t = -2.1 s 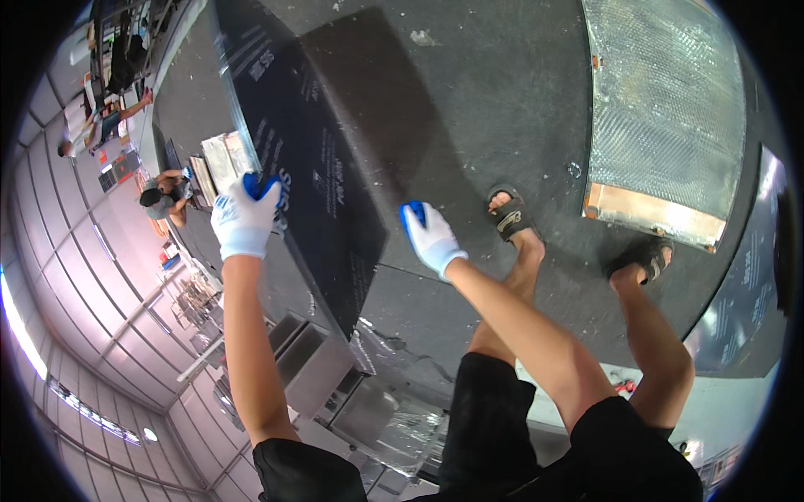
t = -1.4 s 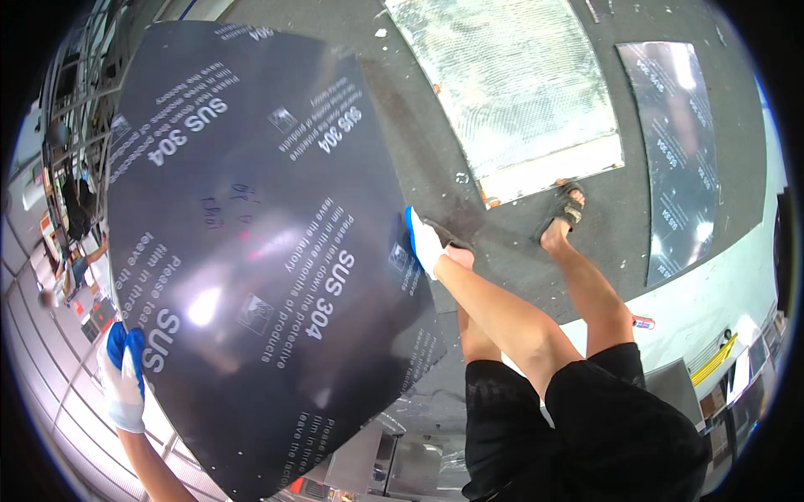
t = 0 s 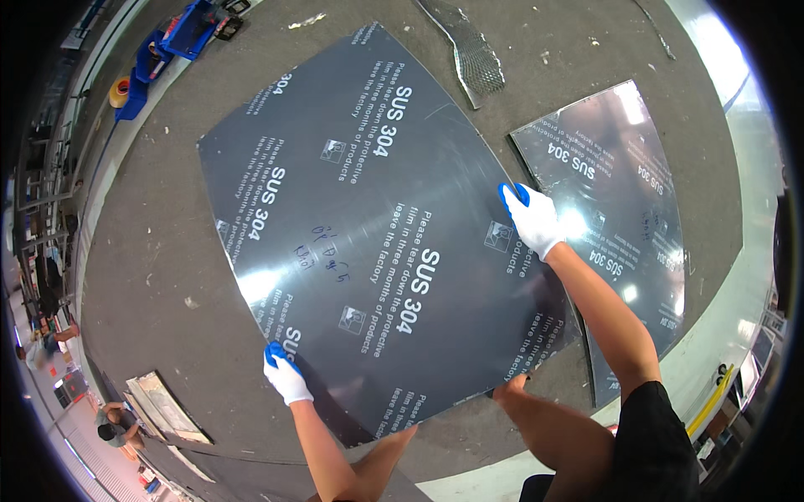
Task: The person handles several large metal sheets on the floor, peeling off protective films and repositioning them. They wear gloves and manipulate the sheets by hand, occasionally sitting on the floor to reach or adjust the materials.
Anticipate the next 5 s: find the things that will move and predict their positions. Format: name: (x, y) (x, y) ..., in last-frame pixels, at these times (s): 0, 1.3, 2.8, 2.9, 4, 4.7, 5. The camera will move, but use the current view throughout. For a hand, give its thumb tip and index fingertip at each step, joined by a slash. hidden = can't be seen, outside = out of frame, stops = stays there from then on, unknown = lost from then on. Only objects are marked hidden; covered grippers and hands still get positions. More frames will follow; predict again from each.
large steel sheet with dark SUS 304 film: (377, 238) (360, 230) (358, 233) (358, 233) (367, 254) (354, 255) (358, 264)
left hand: (271, 345)/(279, 341) (280, 330)/(288, 331) (281, 333)/(287, 330) (281, 333)/(288, 330) (221, 317)/(211, 315) (335, 362)/(302, 367) (335, 363)/(305, 369)
right hand: (503, 190)/(511, 208) (491, 188)/(500, 203) (494, 188)/(498, 198) (493, 188)/(497, 197) (520, 110)/(539, 88) (505, 306)/(517, 267) (509, 301)/(517, 268)

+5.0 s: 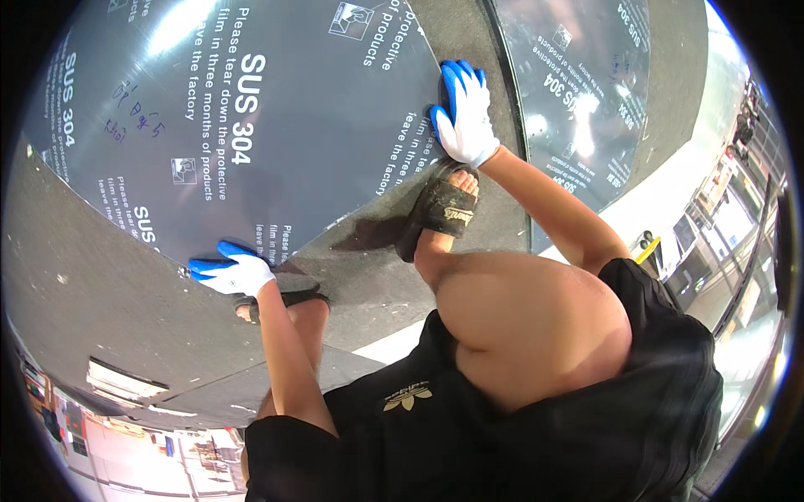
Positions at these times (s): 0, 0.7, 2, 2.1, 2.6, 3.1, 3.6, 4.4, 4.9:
large steel sheet with dark SUS 304 film: (207, 100) (261, 84) (228, 96) (221, 118) (226, 112) (262, 132) (210, 167) (192, 174) (193, 159)
left hand: (217, 242)/(189, 264) (216, 254)/(202, 255) (232, 254)/(244, 252) (232, 250)/(244, 253) (207, 245)/(195, 257) (208, 242)/(195, 247) (257, 241)/(245, 262) (254, 236)/(248, 248) (251, 239)/(244, 252)
right hand: (431, 114)/(443, 69) (443, 113)/(458, 57) (473, 99)/(487, 78) (489, 76)/(494, 66) (432, 68)/(469, 41) (425, 73)/(463, 42) (295, 182)/(243, 171) (241, 246)/(218, 248) (241, 255)/(224, 253)

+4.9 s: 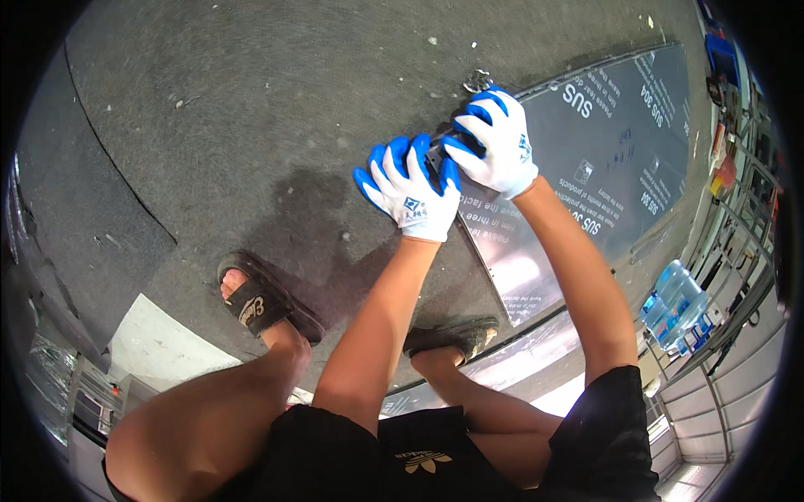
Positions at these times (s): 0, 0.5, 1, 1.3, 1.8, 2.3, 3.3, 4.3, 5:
large steel sheet with dark SUS 304 film: (593, 178) (595, 178) (598, 180) (591, 178) (589, 175) (602, 176) (616, 162) (616, 162) (589, 158)
left hand: (448, 159)/(419, 136) (439, 156)/(419, 139) (429, 150)/(413, 140) (428, 152)/(407, 139) (391, 123)/(382, 112) outside outside outside outside
right hand: (448, 148)/(458, 123) (447, 137)/(455, 132) (505, 94)/(506, 120) (425, 83)/(428, 114) (455, 86)/(465, 76) (445, 90)/(457, 80) (410, 98)/(422, 77) (391, 75)/(405, 53) (602, 262)/(596, 272)

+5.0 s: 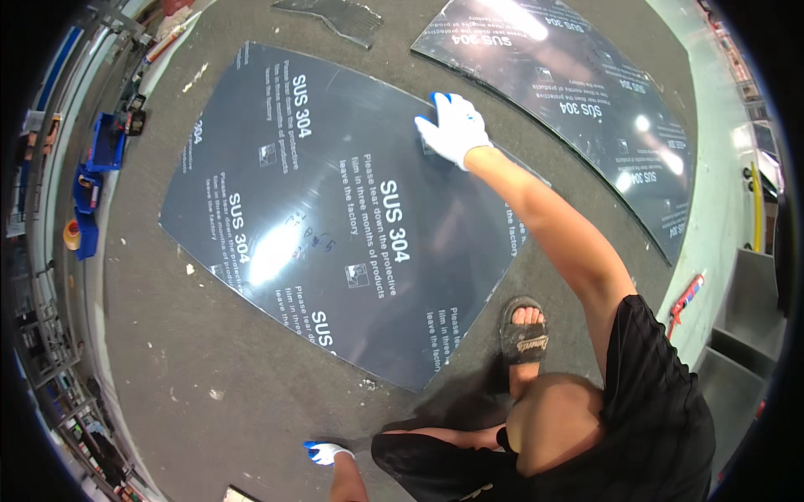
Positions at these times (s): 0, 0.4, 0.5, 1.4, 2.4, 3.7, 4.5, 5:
large steel sheet with dark SUS 304 film: (333, 211) (324, 218) (323, 218) (331, 225) (404, 199) (355, 231) hidden hidden
left hand: (305, 441)/(311, 450) (311, 356)/(305, 358) (317, 349)/(309, 355) (308, 347)/(316, 343) (324, 379)/(303, 388) (315, 383)/(336, 379) unknown
right hand: (413, 124)/(431, 104) (423, 133)/(437, 121) (423, 134)/(436, 121) (426, 90)/(440, 101) (471, 77)/(479, 82) (436, 60)/(453, 67) unknown

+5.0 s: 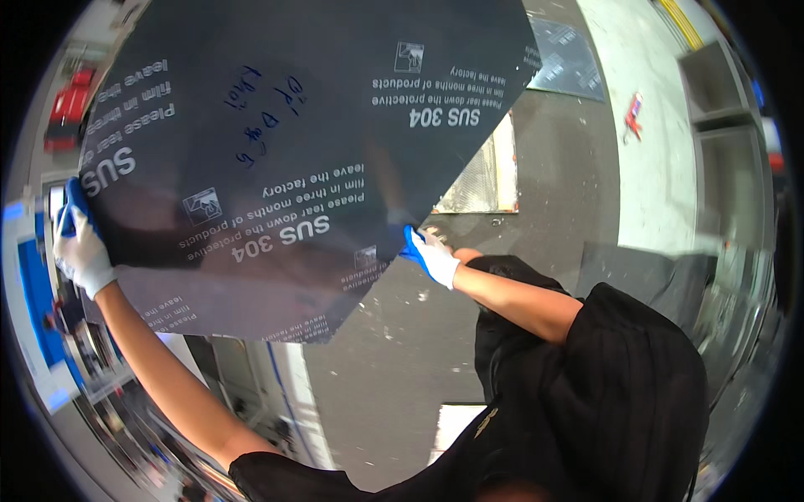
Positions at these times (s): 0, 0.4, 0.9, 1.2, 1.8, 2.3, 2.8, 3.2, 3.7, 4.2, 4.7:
large steel sheet with dark SUS 304 film: (295, 157) (324, 158) (336, 176) (357, 187) (347, 168) (352, 169) (354, 170) (361, 170) (372, 164) (369, 168) (384, 170)
left hand: (74, 204)/(75, 200) (147, 78)/(138, 86) (248, 49)/(227, 58) (262, 38)/(248, 41) (292, 50)/(284, 57) (294, 55)/(286, 62) (293, 60)/(284, 68) (294, 66)/(288, 77) (310, 77)/(301, 79) (286, 101)/(286, 104) (225, 194)/(238, 194)
right hand: (407, 234)/(397, 235) (383, 264)/(378, 267) (352, 281)/(344, 290) (344, 274)/(338, 279) (335, 268)/(333, 272) (334, 268)/(337, 270) (335, 272)/(342, 276) (340, 275)/(344, 277) (350, 267)/(353, 277) (365, 302)/(369, 311) (361, 392)/(366, 392)

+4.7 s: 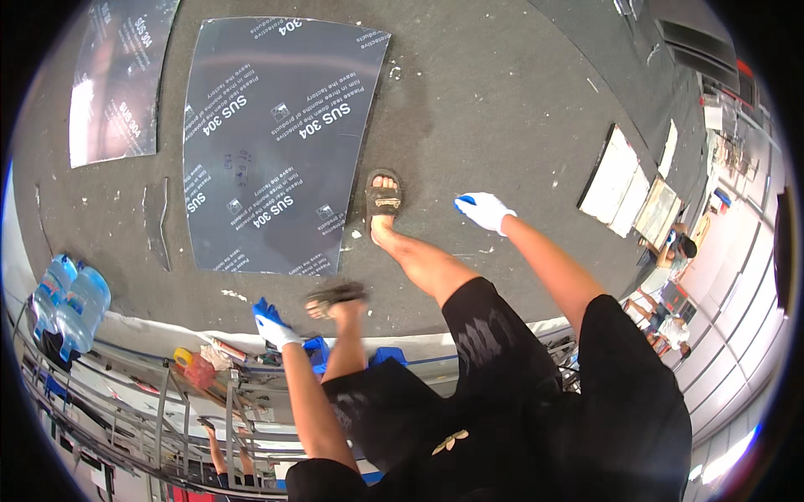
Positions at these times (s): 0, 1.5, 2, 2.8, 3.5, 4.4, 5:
large steel sheet with dark SUS 304 film: (270, 153) (283, 171) (324, 159) (275, 176) (278, 191) (298, 277) (298, 277)
left hand: (256, 306)/(260, 297) (380, 111)/(356, 95) (358, 186)/(328, 190) (321, 252)/(320, 267) (330, 271)/(333, 287) (320, 306)/(320, 318) (321, 305)/(319, 319)
right hand: (458, 204)/(463, 206) (393, 40)/(398, 32) (365, 146)/(329, 142) (358, 142)/(328, 147) (357, 128)/(327, 136) (279, 307)/(273, 310) (292, 308)/(294, 296)

